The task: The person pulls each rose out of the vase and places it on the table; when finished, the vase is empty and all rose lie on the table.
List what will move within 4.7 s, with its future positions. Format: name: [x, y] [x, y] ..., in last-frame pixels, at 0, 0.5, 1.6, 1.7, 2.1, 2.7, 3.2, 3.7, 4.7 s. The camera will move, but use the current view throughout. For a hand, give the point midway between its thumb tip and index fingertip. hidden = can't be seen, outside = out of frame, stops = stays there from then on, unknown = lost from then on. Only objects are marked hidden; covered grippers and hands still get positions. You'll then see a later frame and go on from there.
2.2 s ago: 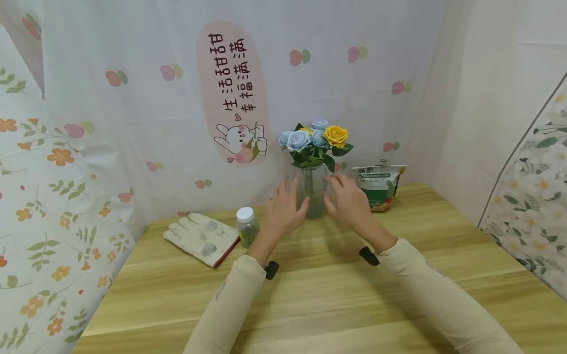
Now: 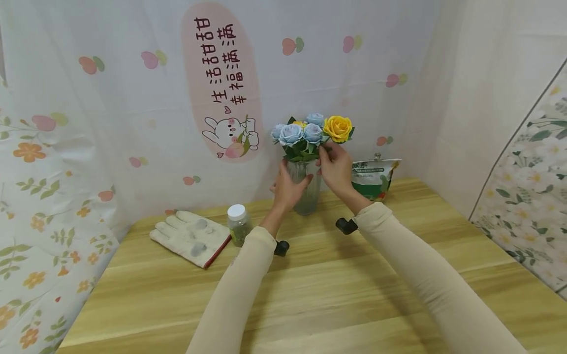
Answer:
yellow rose: [338, 129] [339, 137] [348, 134] [344, 135] [353, 123] [379, 119] [415, 102] [400, 112] [366, 152]
right hand: [322, 146] [322, 152] [324, 148] [323, 148] [330, 141] [342, 138] [361, 138] [356, 160] [368, 202]

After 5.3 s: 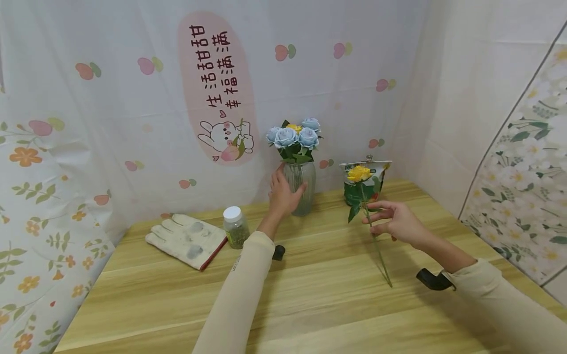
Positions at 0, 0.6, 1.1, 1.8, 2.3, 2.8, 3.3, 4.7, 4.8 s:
yellow rose: [359, 175] [359, 190] [357, 200] [359, 208] stops
right hand: [372, 218] [378, 228] [380, 236] [381, 240] [383, 241] [382, 237] [381, 225] [342, 190] [338, 187]

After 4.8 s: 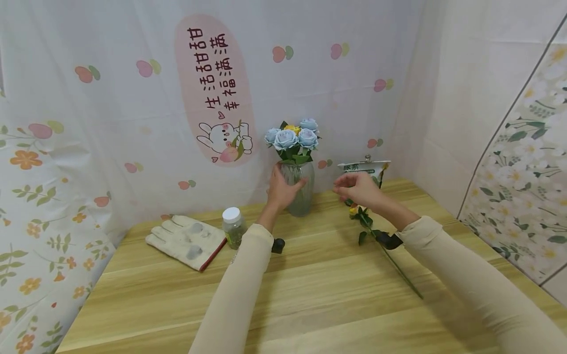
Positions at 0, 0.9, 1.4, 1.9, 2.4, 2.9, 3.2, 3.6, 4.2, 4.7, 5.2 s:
light blue rose: [308, 124] [308, 124] [308, 124] [308, 124] [308, 124] [309, 125] [309, 125] [308, 125] [310, 125] [314, 128] [319, 130]
right hand: [337, 187] [319, 162] [313, 156] [313, 153] [311, 154] [318, 152] [315, 149] [314, 148] [313, 142] stops

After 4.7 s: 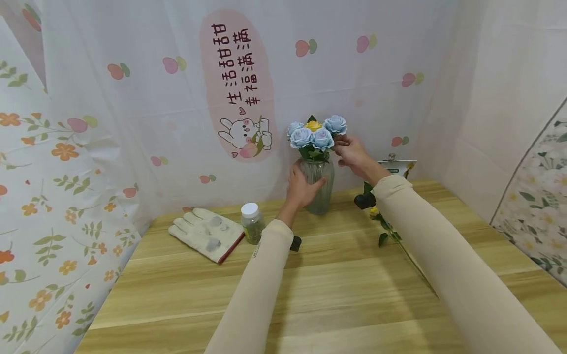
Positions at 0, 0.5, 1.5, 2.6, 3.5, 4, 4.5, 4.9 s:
light blue rose: [336, 125] [341, 127] [342, 128] [343, 119] [346, 99] [350, 91] [355, 77] [365, 64]
right hand: [334, 143] [336, 141] [334, 148] [333, 146] [335, 133] [335, 128] [338, 118] [343, 109]

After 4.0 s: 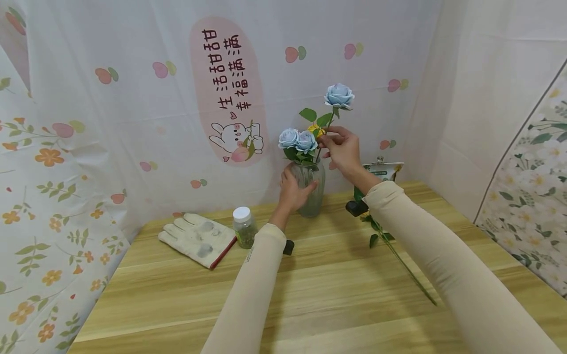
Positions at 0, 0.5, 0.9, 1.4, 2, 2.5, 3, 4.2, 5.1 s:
light blue rose: [338, 96] [343, 82] [352, 70] [352, 61] [353, 80] [351, 102] [341, 123] [340, 159] [340, 190]
right hand: [325, 132] [328, 122] [333, 113] [330, 115] [333, 136] [336, 156] [338, 173] [352, 198] [359, 223]

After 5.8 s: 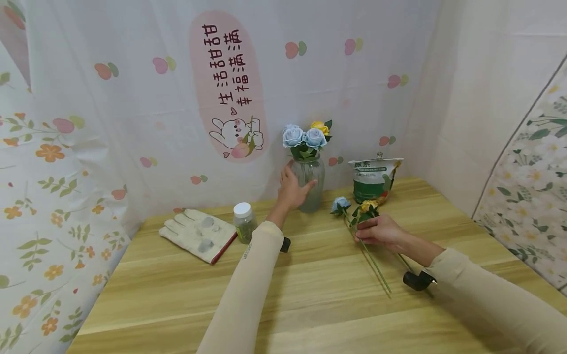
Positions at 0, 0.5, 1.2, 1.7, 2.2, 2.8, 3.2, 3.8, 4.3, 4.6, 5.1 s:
yellow rose: [320, 128] [320, 128] [320, 128] [320, 128] [320, 128] [320, 128] [320, 128] [319, 128] [318, 128] [319, 125] [329, 117]
right hand: [360, 231] [361, 236] [367, 232] [375, 211] [360, 195] [336, 168] [329, 156] [326, 150] [324, 149] [323, 149] [327, 143]

